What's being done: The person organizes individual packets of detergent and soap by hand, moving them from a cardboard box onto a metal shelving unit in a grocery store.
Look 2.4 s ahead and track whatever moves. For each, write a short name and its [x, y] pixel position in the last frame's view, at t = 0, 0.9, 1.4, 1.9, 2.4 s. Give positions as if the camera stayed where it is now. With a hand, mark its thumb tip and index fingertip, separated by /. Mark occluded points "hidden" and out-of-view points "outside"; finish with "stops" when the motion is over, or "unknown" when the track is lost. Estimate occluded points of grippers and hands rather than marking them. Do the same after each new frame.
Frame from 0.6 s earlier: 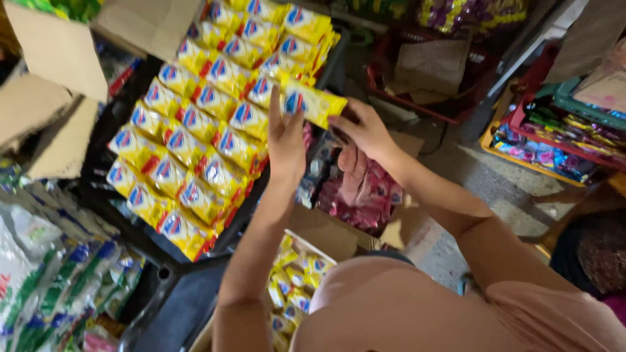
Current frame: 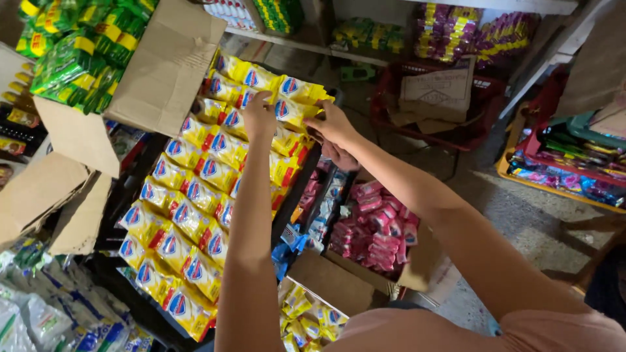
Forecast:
left hand: [271, 107]/[271, 94] [342, 220]/[318, 189] [287, 347]/[270, 341] outside [350, 319]/[345, 319]
right hand: [302, 123]/[313, 109] [330, 183]/[327, 159] outside/[262, 320] [294, 351]/[278, 350] [348, 316]/[356, 309]

